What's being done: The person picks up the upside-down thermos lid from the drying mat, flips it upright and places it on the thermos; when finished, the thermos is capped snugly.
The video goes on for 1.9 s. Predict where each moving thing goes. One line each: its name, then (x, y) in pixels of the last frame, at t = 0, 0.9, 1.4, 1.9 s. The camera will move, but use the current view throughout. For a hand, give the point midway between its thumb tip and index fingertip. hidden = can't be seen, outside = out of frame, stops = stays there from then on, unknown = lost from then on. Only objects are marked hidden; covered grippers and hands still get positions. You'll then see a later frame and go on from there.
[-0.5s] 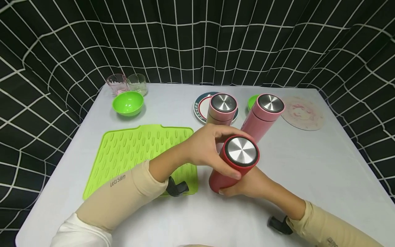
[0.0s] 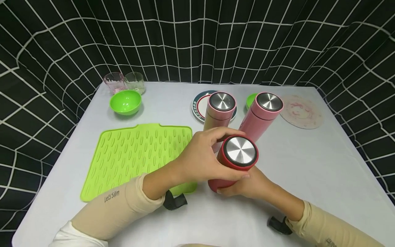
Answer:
red thermos bottle: (223, 175) (225, 177) (231, 178) (292, 153)
red thermos lid with steel top: (239, 154) (241, 155) (248, 158) (325, 134)
left hand: (250, 157) (252, 159) (251, 158) (213, 159)
right hand: (221, 178) (224, 180) (230, 182) (283, 160)

